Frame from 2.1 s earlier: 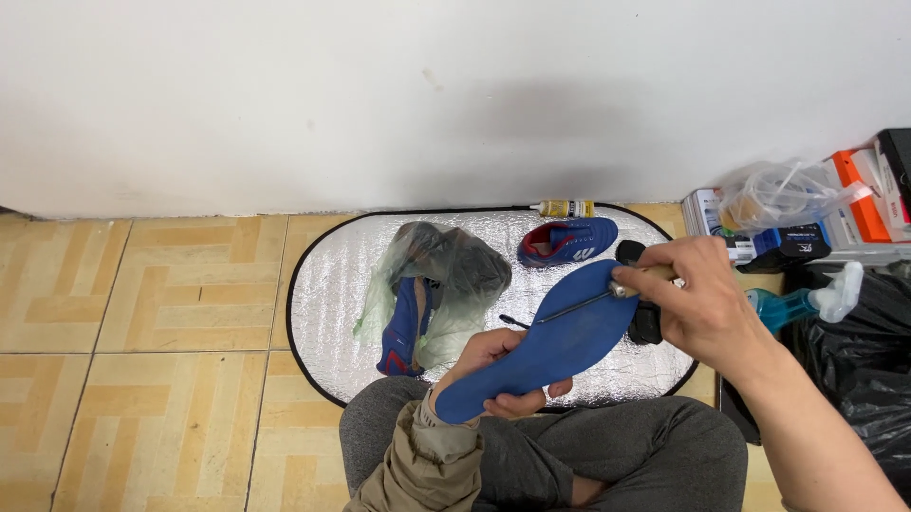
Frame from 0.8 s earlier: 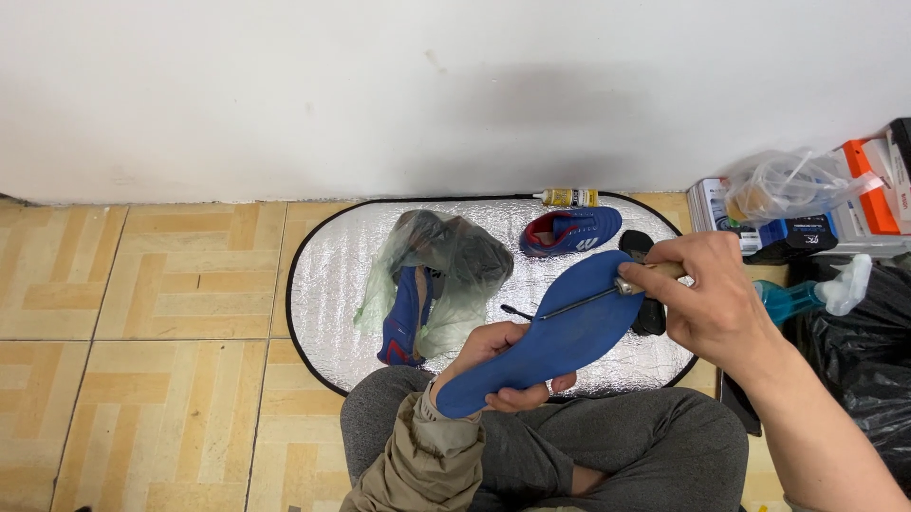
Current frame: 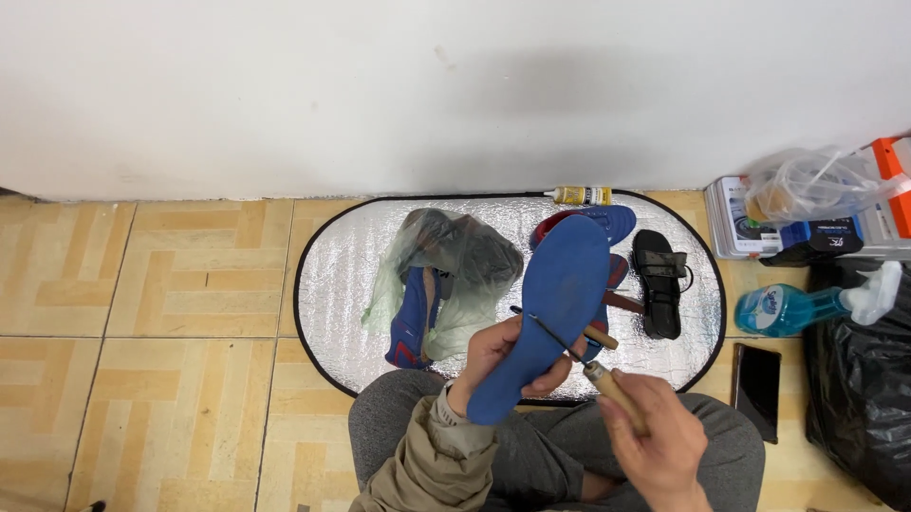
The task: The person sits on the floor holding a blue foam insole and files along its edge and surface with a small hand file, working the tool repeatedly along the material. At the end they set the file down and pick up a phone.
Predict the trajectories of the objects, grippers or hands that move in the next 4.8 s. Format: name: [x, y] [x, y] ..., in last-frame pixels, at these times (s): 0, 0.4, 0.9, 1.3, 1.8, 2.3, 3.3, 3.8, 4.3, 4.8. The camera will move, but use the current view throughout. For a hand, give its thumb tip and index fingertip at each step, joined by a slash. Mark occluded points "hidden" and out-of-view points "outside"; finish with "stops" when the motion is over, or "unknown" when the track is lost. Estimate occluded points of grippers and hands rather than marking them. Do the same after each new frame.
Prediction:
blue foam insole: [544, 324] [538, 316] [536, 316] [521, 299] [556, 306] [561, 306] [584, 308] [581, 311] [597, 321] [607, 349]
small wooden-handled hand file: [588, 368] [567, 387] [553, 382] [542, 371] [568, 364] [580, 377] [604, 372] [626, 358] [650, 392] [691, 297]
left hand: [533, 321]/[575, 345] [518, 304]/[575, 331] [525, 309]/[569, 330] [514, 314]/[558, 297] [550, 324]/[589, 306] [558, 320]/[594, 310] [581, 324]/[616, 327] [574, 320]/[613, 299] [578, 319]/[627, 317] [580, 337]/[643, 353]
right hand: [602, 400]/[620, 374] [574, 414]/[585, 387] [558, 406]/[572, 381] [546, 396]/[560, 371] [567, 389]/[585, 364] [580, 403]/[602, 375] [599, 400]/[630, 371] [625, 387]/[649, 364] [650, 392]/[660, 365] [735, 296]/[719, 281]

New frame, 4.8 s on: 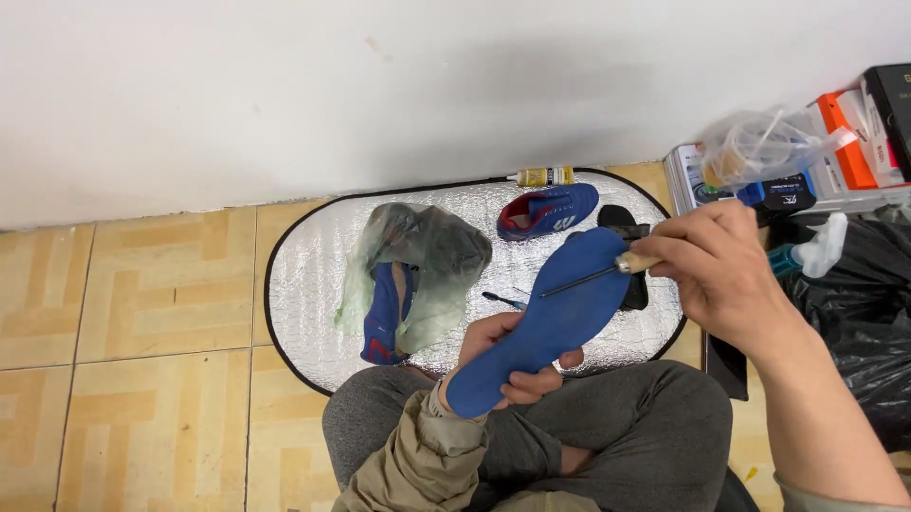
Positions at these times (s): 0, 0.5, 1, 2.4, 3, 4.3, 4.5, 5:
blue foam insole: [548, 324] [540, 336] [540, 344] [538, 348] [536, 349] [533, 347] [528, 345] [519, 341]
small wooden-handled hand file: [616, 266] [596, 264] [582, 273] [576, 255] [566, 275] [566, 278] [574, 283] [602, 283]
left hand: [522, 315]/[581, 325] [515, 326]/[571, 343] [511, 330]/[569, 352] [508, 333]/[564, 358] [511, 332]/[565, 357] [508, 331]/[544, 367] [505, 331]/[554, 356] [502, 330]/[531, 366]
right hand: [655, 260]/[638, 248] [640, 249]/[614, 244] [625, 255]/[596, 251] [618, 234]/[592, 235] [616, 239]/[580, 257] [621, 249]/[573, 256] [629, 255]/[585, 262] [642, 267]/[613, 264]

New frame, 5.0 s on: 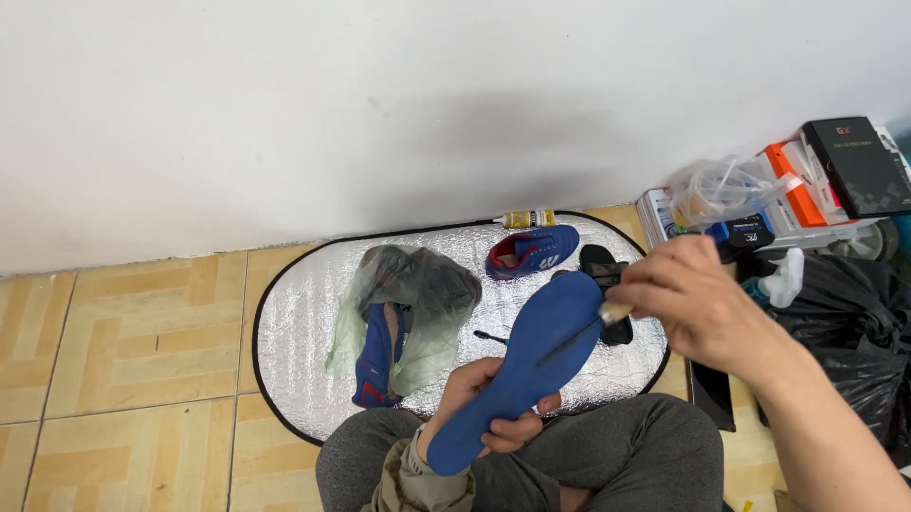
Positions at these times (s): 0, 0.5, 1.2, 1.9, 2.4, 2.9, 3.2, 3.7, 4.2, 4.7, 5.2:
blue foam insole: [524, 374] [520, 372] [513, 368] [493, 344] [477, 335] [474, 337] [475, 333] [475, 339] [478, 342] [477, 341] [486, 338]
small wooden-handled hand file: [601, 316] [599, 321] [588, 332] [587, 360] [514, 405] [508, 395] [506, 387] [509, 399] [510, 388] [508, 398] [508, 382]
left hand: [507, 363]/[537, 398] [501, 364]/[556, 367] [494, 363]/[548, 361] [486, 344]/[521, 363] [470, 337]/[506, 317] [470, 339]/[505, 320] [471, 337]/[507, 324] [474, 339]/[505, 332] [477, 340]/[509, 336] [473, 341]/[507, 332] [483, 341]/[513, 332]
right hand: [637, 300]/[610, 297] [635, 308]/[611, 305] [620, 317]/[602, 316] [600, 378]/[605, 361] [520, 436]/[532, 410] [515, 421]/[522, 395] [514, 412]/[521, 388] [515, 425]/[525, 400] [517, 416]/[526, 391] [514, 425]/[523, 399] [514, 408]/[523, 384]

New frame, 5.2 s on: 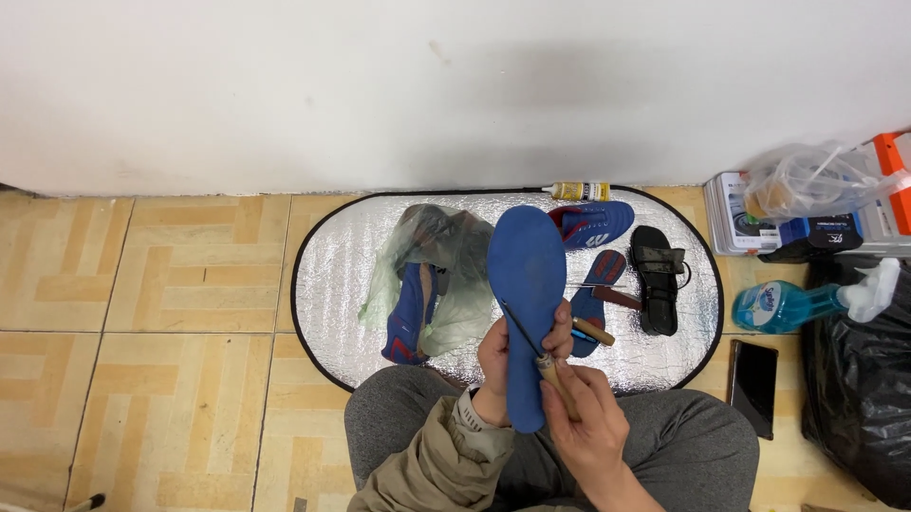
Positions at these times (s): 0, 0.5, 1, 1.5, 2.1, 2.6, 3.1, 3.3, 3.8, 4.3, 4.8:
blue foam insole: [527, 313] [521, 313] [518, 313] [521, 312] [520, 311] [534, 316] [516, 311] [524, 313] [509, 306] [528, 315] [515, 309]
small wooden-handled hand file: [542, 361] [541, 375] [534, 363] [539, 369] [537, 374] [542, 353] [537, 376] [536, 353] [531, 377] [538, 353] [535, 371]
left hand: [523, 316]/[557, 311] [519, 312]/[556, 313] [516, 316]/[549, 307] [518, 318]/[552, 305] [516, 314]/[547, 301] [530, 320]/[564, 316] [513, 313]/[544, 300] [526, 315]/[557, 311] [502, 307]/[537, 295] [529, 319]/[558, 310] [514, 308]/[549, 304]
right hand: [546, 388]/[558, 365] [543, 404]/[557, 383] [538, 393]/[550, 369] [541, 396]/[555, 381] [539, 402]/[551, 388] [542, 395]/[554, 382] [538, 405]/[548, 389] [538, 381]/[551, 365] [534, 406]/[544, 389] [542, 378]/[553, 362] [537, 400]/[547, 381]

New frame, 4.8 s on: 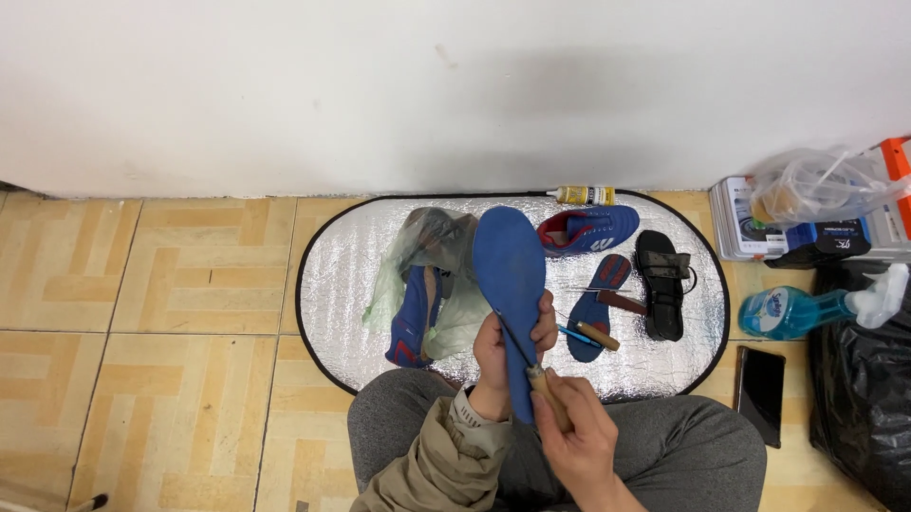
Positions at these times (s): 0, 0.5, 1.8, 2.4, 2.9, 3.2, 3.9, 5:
blue foam insole: [514, 309] [525, 317] [508, 311] [514, 311] [496, 303] [495, 306] [502, 305] [517, 317]
small wooden-handled hand file: [534, 371] [538, 360] [530, 378] [527, 354] [519, 369] [518, 371] [535, 347] [549, 354]
left hand: [513, 308]/[547, 304] [526, 317]/[555, 316] [509, 307]/[537, 306] [515, 308]/[543, 307] [496, 301]/[524, 298] [492, 301]/[524, 303] [500, 306]/[529, 286] [524, 343]/[540, 318]
right hand: [536, 399]/[547, 380] [541, 386]/[552, 370] [534, 406]/[544, 389] [532, 382]/[542, 363] [521, 397]/[531, 382] [519, 399]/[529, 387] [535, 370]/[548, 353] [549, 380]/[562, 363]

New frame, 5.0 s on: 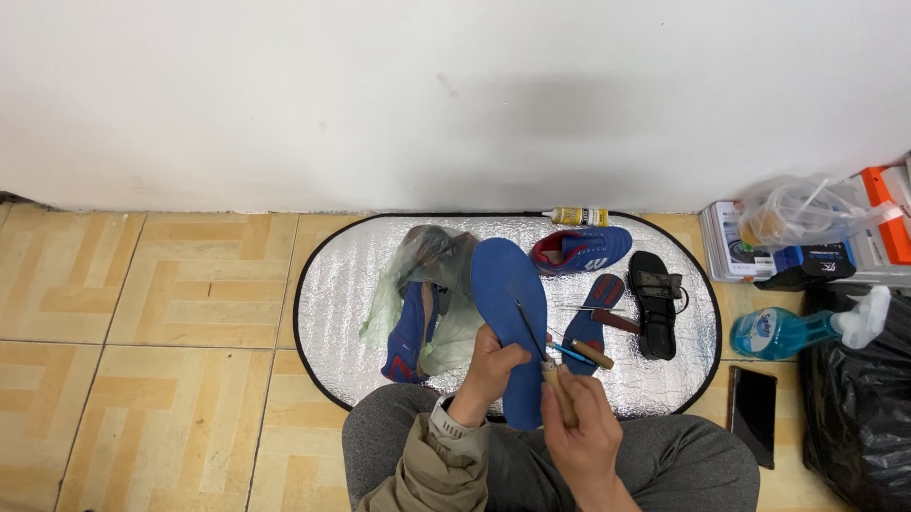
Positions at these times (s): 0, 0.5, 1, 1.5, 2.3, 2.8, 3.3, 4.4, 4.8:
blue foam insole: [515, 329] [528, 335] [528, 331] [531, 332] [514, 328] [512, 324] [528, 370] [514, 383] [519, 385]
small wooden-handled hand file: [547, 366] [556, 339] [554, 369] [580, 334] [567, 361] [608, 383] [648, 280] [633, 304] [621, 325]
left hand: [522, 355]/[538, 330] [535, 363]/[541, 358] [535, 360]/[545, 352] [535, 368]/[551, 343] [523, 361]/[540, 336] [519, 347]/[537, 321] [495, 327]/[572, 339] [503, 319]/[591, 319] [503, 325]/[575, 366]
right hand: [546, 391]/[559, 375] [555, 360]/[570, 346] [553, 395]/[566, 381] [580, 355]/[593, 340] [567, 384]/[574, 371] [609, 406]/[623, 396] [684, 266]/[663, 259] [674, 272]/[640, 283] [635, 305]/[625, 306]

